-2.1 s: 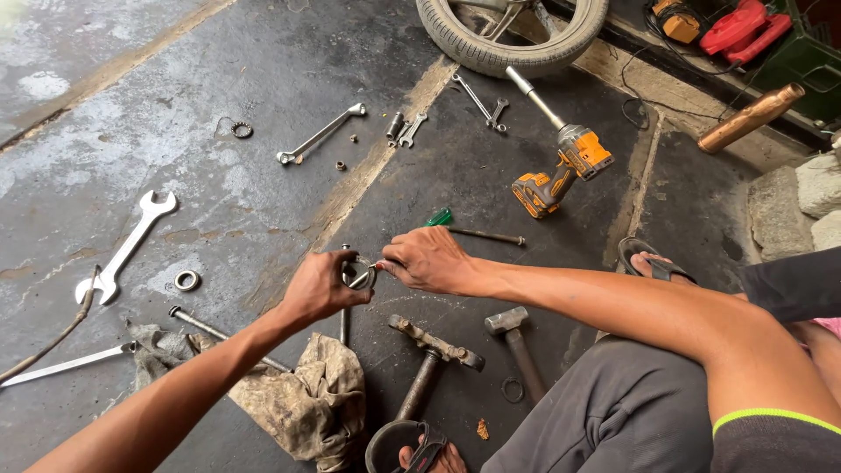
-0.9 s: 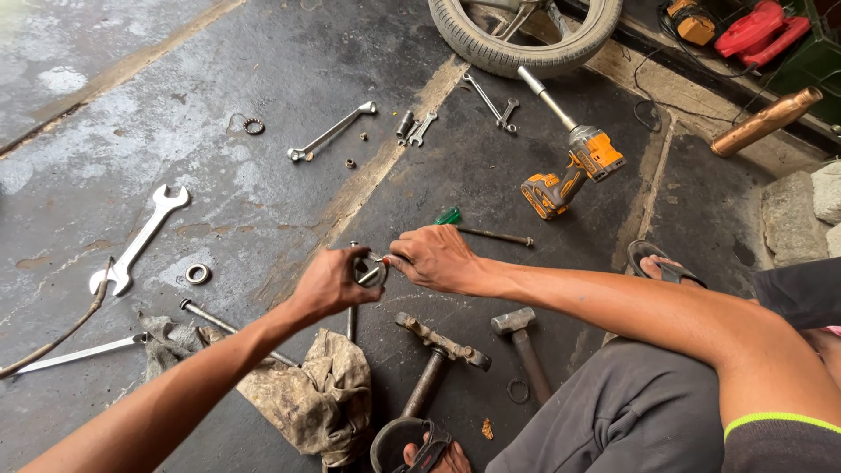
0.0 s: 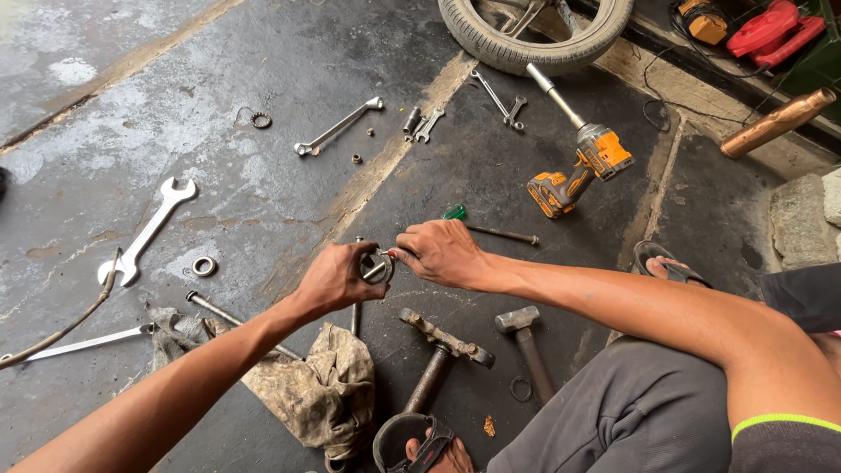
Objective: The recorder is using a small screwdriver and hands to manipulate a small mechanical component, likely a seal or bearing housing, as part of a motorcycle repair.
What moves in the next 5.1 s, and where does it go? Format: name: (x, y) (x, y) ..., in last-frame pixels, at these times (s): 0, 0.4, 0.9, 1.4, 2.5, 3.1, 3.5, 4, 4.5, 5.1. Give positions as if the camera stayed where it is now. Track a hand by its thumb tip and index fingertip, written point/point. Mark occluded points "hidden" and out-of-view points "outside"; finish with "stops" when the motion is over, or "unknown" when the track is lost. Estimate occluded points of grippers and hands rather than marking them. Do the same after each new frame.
dark metal bearing ring: (376, 267) (386, 260) (380, 265) (377, 266) (361, 248) (361, 249) (361, 248) (369, 262) (382, 261) (356, 257)
left hand: (381, 286)/(376, 263) (388, 289)/(383, 249) (378, 288)/(376, 245) (376, 287)/(380, 248) (374, 268)/(356, 249) (377, 266)/(352, 255) (368, 269)/(360, 228) (379, 285)/(372, 244) (392, 287)/(383, 235) (368, 276)/(361, 234)
right hand: (392, 257)/(410, 251) (397, 245)/(412, 243) (392, 252)/(409, 245) (391, 252)/(410, 248) (388, 256)/(409, 256) (392, 257)/(413, 250) (395, 249)/(416, 243) (389, 253)/(408, 249) (389, 248)/(391, 254) (389, 247)/(394, 249)

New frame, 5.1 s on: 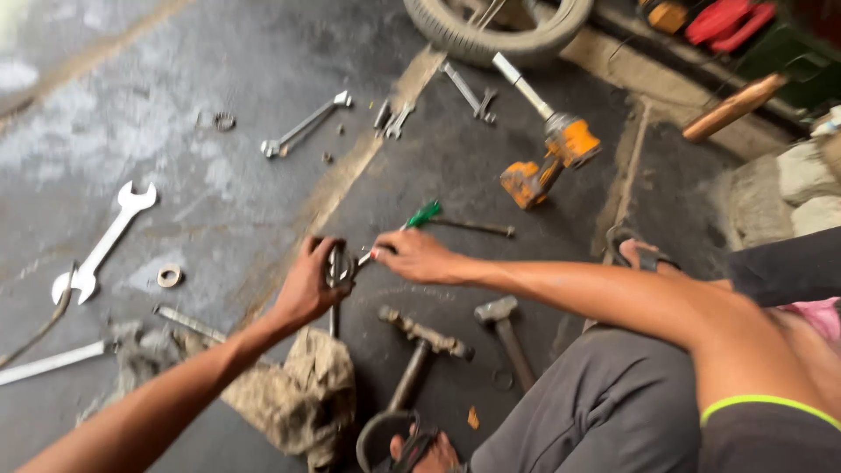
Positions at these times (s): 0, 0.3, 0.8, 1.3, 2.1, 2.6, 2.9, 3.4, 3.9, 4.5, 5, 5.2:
dark metal bearing ring: (340, 267) (351, 272) (352, 273) (356, 284) (362, 270) (355, 265) (341, 273) (360, 275) (351, 262) stops
small green-handled screwdriver: (381, 250) (388, 259) (386, 262) (385, 265) (393, 251) (391, 254) (385, 261) (394, 263) (397, 245) (384, 249) (381, 250) (389, 253)
left hand: (353, 286)/(344, 244) (358, 294)/(347, 248) (360, 293)/(352, 255) (359, 306)/(357, 265) (368, 300)/(352, 232) (374, 286)/(349, 256) (353, 295)/(335, 255) (374, 300)/(351, 246) (365, 279)/(343, 235) (364, 287)/(342, 250) (365, 285)/(353, 242) (363, 280)/(351, 234)
right hand: (372, 255)/(379, 256) (384, 264)/(389, 256) (384, 265)/(393, 260) (380, 270)/(384, 262) (371, 260)/(377, 266) (367, 262)/(373, 268) (371, 268)/(382, 276) (367, 268)/(373, 274) (387, 248)/(393, 248) (378, 252)/(388, 246) (377, 249)/(385, 242) (386, 252)/(391, 249)

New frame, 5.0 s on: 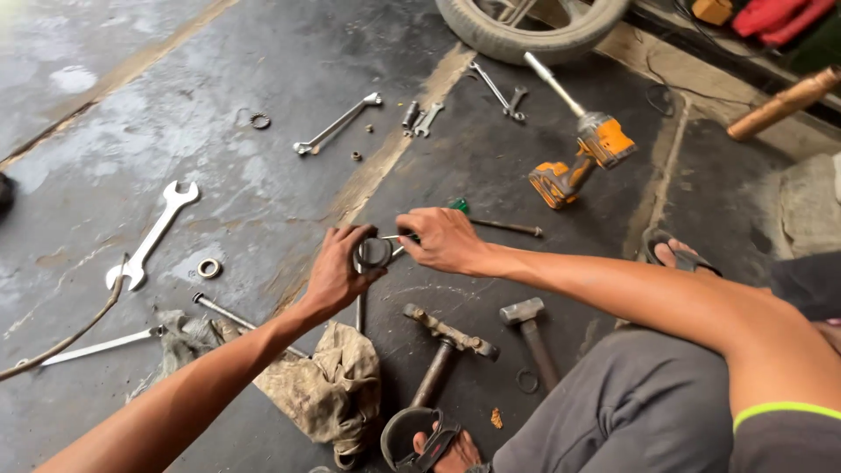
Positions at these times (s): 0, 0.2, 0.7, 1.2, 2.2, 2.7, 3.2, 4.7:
small green-handled screwdriver: (405, 236) (413, 240) (414, 235) (412, 234) (412, 238) (425, 216) (413, 232) (404, 253)
left hand: (387, 271)/(378, 228) (385, 266)/(376, 220) (387, 273)/(385, 224) (384, 275)/(386, 227) (389, 276)/(375, 233) (382, 267)/(376, 233) (358, 236)/(370, 243) (368, 230)/(392, 233)
right hand: (401, 236)/(409, 229) (410, 239)/(415, 237) (410, 237)/(417, 237) (408, 236)/(414, 231) (406, 240)/(415, 237) (415, 221)/(423, 223) (409, 236)/(410, 227) (402, 255)/(409, 251)

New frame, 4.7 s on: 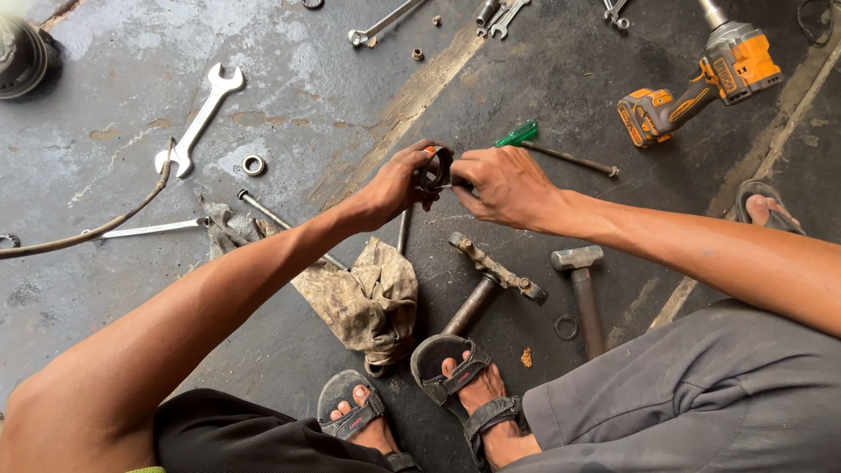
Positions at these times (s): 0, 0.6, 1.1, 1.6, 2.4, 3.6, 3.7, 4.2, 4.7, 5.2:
dark metal bearing ring: (436, 168) (438, 167) (438, 166) (435, 165) (432, 165) (436, 166) (436, 164) (435, 168) (436, 173) (435, 186)
small green-handled screwdriver: (461, 184) (469, 161) (472, 160) (467, 162) (463, 160) (442, 148) (449, 140) (435, 156) (439, 152) hidden
left hand: (425, 153)/(450, 159) (430, 148)/(449, 152) (431, 153)/(450, 148) (419, 156)/(448, 144) (422, 142)/(446, 148) (424, 133)/(443, 157) (422, 133)/(443, 157) (426, 132)/(443, 159) (426, 137)/(445, 161) (426, 152)/(451, 178)
right hand: (459, 185)/(467, 182) (467, 159)/(474, 160) (467, 161)/(471, 161) (464, 168)/(470, 169) (472, 152)/(479, 160) (441, 151)/(451, 143) (445, 145)/(456, 140) (433, 163)/(447, 151) (448, 138)/(460, 142) (440, 163)/(448, 151)

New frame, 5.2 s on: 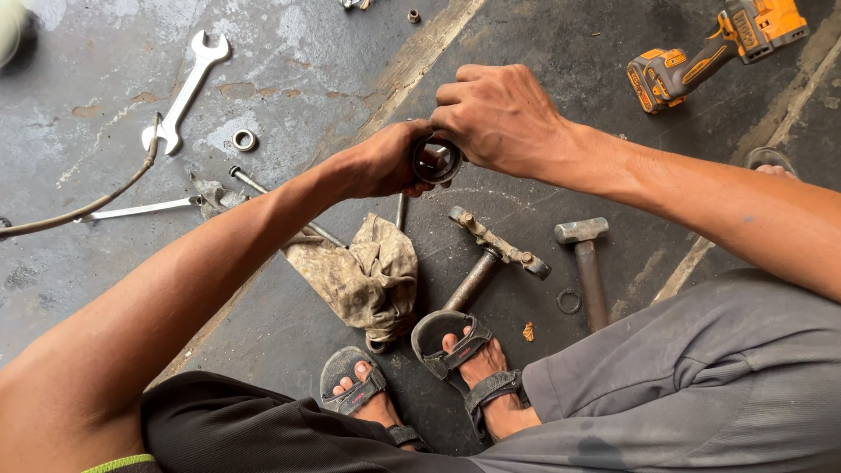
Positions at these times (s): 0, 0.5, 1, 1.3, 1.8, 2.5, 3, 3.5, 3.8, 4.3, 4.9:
dark metal bearing ring: (436, 160) (436, 166) (428, 165) (417, 159) (424, 140) (432, 151) (432, 146) (434, 150) (429, 136) (431, 134) (426, 129)
small green-handled screwdriver: hidden hidden hidden hidden (449, 136) (438, 125) (444, 118) hidden hidden hidden (452, 132)
left hand: (427, 124)/(454, 152) (430, 128)/(447, 161) (429, 125)/(440, 155) (423, 121)/(432, 155) (413, 105)/(431, 145) (421, 111)/(438, 149) (424, 108)/(448, 151) (426, 112)/(443, 147) (421, 98)/(435, 142) (419, 94)/(436, 138) (413, 94)/(438, 124)
right hand: (442, 135)/(450, 122) (434, 141)/(445, 138) (432, 152)/(441, 146) (443, 169)/(444, 163) (463, 125)/(473, 126) (453, 121)/(461, 120) (450, 116)/(470, 114) (442, 120)/(449, 118) (466, 116)/(470, 113) (468, 113)/(477, 117) (466, 121)/(476, 122)

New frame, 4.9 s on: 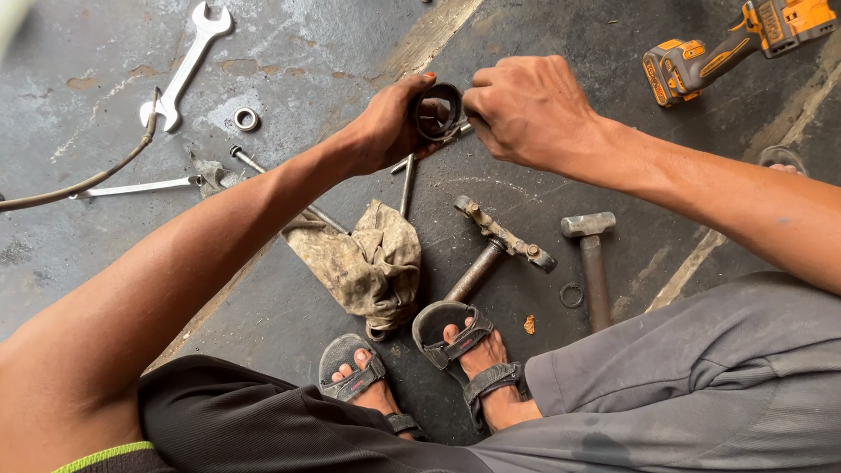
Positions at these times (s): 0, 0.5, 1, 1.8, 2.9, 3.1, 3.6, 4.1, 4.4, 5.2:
dark metal bearing ring: (438, 112) (440, 108) (444, 110) (445, 118) (444, 100) (446, 95) (452, 97) (452, 103) (454, 109) (454, 113)
small green-handled screwdriver: (465, 116) (470, 99) (467, 102) (487, 118) (471, 94) (475, 88) (485, 85) (487, 91) (487, 101) (475, 114)
left hand: (425, 74)/(449, 107) (425, 68)/(451, 99) (434, 69)/(452, 106) (435, 81)/(458, 113) (425, 66)/(460, 88) (425, 62)/(460, 85) (430, 62)/(454, 84) (437, 72)/(462, 85) (444, 82)/(470, 90) (434, 80)/(472, 94)
right hand: (481, 105)/(491, 106) (477, 91)/(493, 89) (481, 92)/(491, 92) (474, 126)/(474, 115) (457, 91)/(469, 90) (460, 82)/(470, 86) (479, 82)/(485, 81) (487, 90)/(491, 83) (489, 101)/(488, 91) (484, 113)/(486, 100)

